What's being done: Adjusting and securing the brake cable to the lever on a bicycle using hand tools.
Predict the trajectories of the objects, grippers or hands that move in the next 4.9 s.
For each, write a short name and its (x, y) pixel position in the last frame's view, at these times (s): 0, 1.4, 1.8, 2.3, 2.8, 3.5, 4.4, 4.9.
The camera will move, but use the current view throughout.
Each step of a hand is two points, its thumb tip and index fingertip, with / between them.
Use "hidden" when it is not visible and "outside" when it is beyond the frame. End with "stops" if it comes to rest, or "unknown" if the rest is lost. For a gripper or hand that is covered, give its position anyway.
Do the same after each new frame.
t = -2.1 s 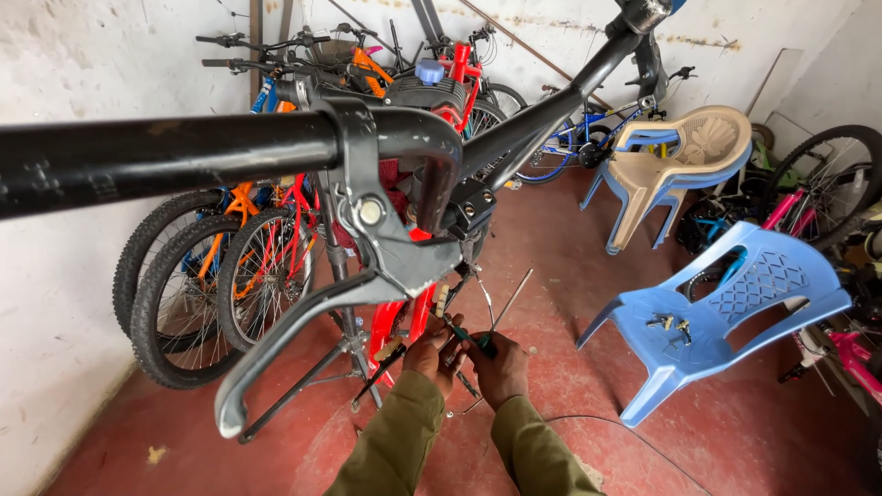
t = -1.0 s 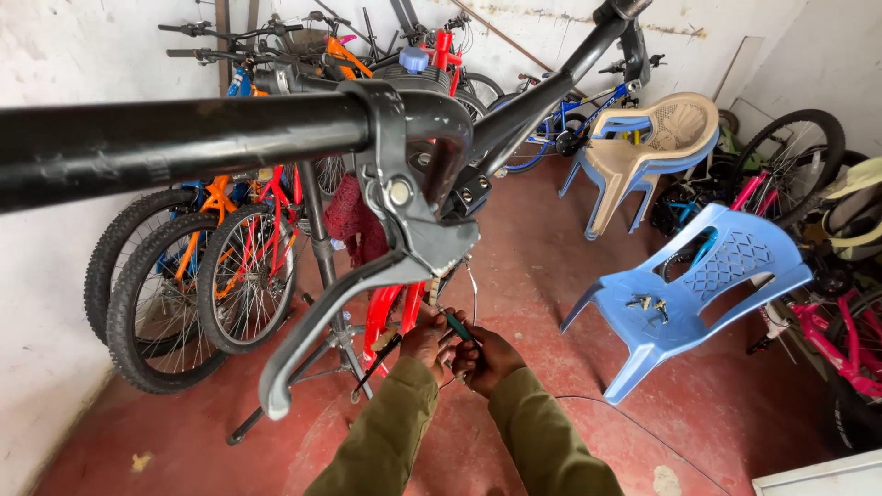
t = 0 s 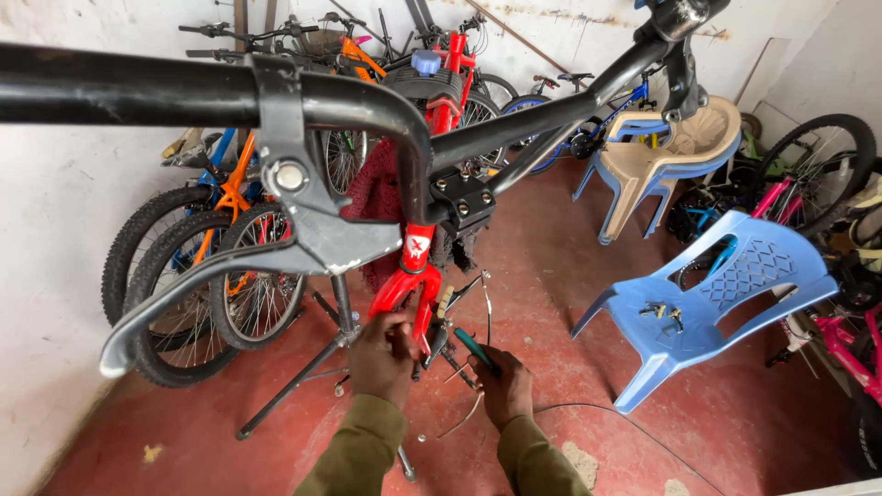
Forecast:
black bicycle handlebar with red fork: (455, 200) (463, 194) (464, 196) (470, 196) stops
left hand: (400, 324)/(408, 321) (402, 327)/(383, 322) stops
right hand: (472, 360)/(471, 352) (485, 364)/(476, 359) (479, 360)/(473, 356) (463, 358)/(491, 349) (469, 359)/(477, 357) (480, 352)/(476, 362) (467, 353)/(480, 359) (467, 369)/(477, 354)

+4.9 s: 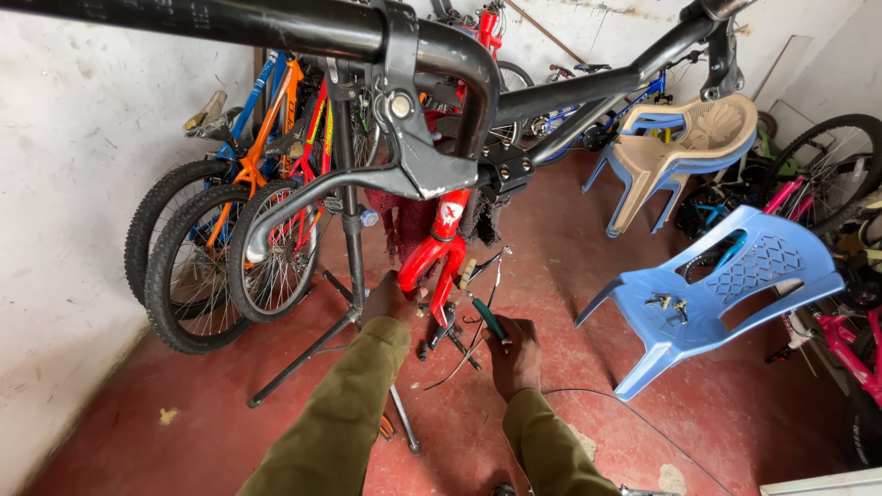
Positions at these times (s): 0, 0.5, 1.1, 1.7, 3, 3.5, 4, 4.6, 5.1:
teal T-handle hex key: (489, 320) (488, 318) (488, 306) (489, 313) (570, 344) (564, 330) (517, 307) (488, 312) (486, 313)
black bicycle handlebar with red fork: (498, 167) (497, 171) (495, 165) (495, 165) (487, 157) (471, 160) (453, 163) (472, 164) (479, 169)
left hand: (424, 291)/(406, 288) (421, 291)/(405, 288) (421, 288)/(403, 287) (423, 290)/(404, 288) (416, 271)/(390, 270) (456, 274)/(464, 271) (446, 260)/(451, 268) (463, 262)/(447, 275) (460, 258)/(443, 263)
right hand: (483, 331)/(493, 319) (484, 326)/(485, 320) (497, 313)/(486, 310) (483, 323)/(495, 321) (568, 350)/(561, 354) (559, 339)/(556, 337) (520, 311)/(523, 309) (485, 315)/(492, 312) (482, 317)/(491, 310)

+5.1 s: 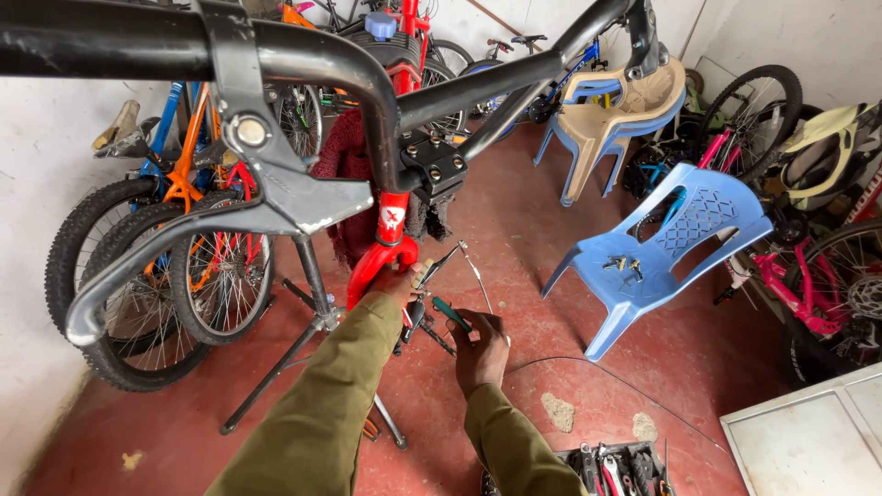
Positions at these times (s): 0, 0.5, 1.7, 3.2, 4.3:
teal T-handle hex key: (452, 316) (451, 311) (451, 299) stops
black bicycle handlebar with red fork: (427, 165) (436, 173) (435, 154) (437, 155) (430, 144)
left hand: (420, 260)/(404, 266) (416, 306)/(414, 303) (384, 310)/(363, 290) (399, 321)/(360, 295) (392, 304)/(365, 289)
right hand: (449, 321)/(457, 312) (466, 308)/(460, 309) (472, 304)/(462, 304) (470, 299)/(468, 300) (465, 305)/(465, 293)

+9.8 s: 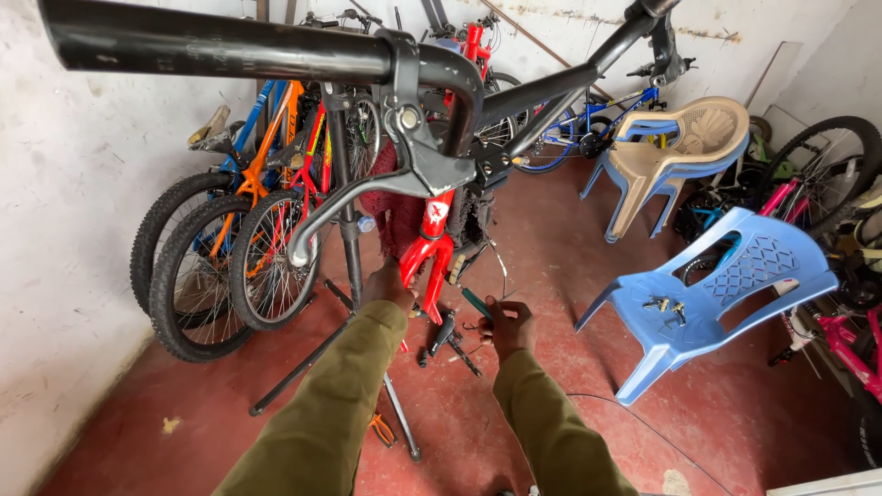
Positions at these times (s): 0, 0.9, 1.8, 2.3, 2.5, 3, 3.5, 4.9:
teal T-handle hex key: (477, 303) (477, 301) (477, 311) (474, 315) (474, 317) (502, 325) (583, 331) (549, 321)
left hand: (412, 292)/(401, 271) (413, 295)/(402, 273) (408, 292)/(401, 270) (404, 291)/(400, 269) (405, 288)/(402, 267) (400, 285)/(391, 264) (440, 296)/(440, 294) (449, 270)/(452, 268)
right hand: (485, 296)/(496, 304) (492, 308)/(489, 307) (467, 317)/(481, 318) (467, 325)/(476, 331) (466, 327)/(476, 326) (503, 334)/(498, 330) (572, 332)/(577, 336) (534, 320)/(535, 319)

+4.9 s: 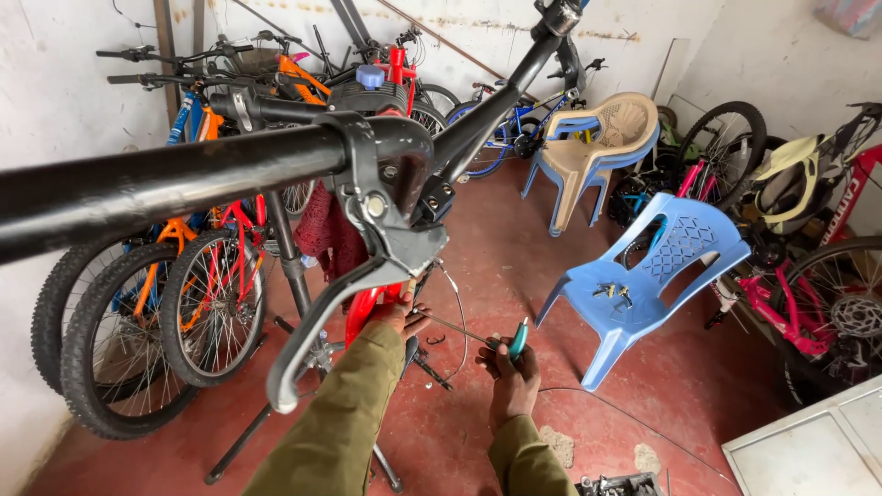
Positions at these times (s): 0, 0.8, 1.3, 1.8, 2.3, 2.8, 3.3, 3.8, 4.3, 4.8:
teal T-handle hex key: (515, 343) (508, 350) (506, 356) (502, 372) (495, 374) (496, 379) (503, 365) (499, 370) stops
right hand: (501, 345)/(502, 343) (491, 343)/(514, 349) (500, 363)/(508, 355) (507, 379)/(497, 384) (507, 363)/(496, 384) (505, 361)/(493, 376) (508, 376)/(495, 373) (514, 360)/(504, 379) (510, 357)/(497, 380) (505, 387)/(489, 390)

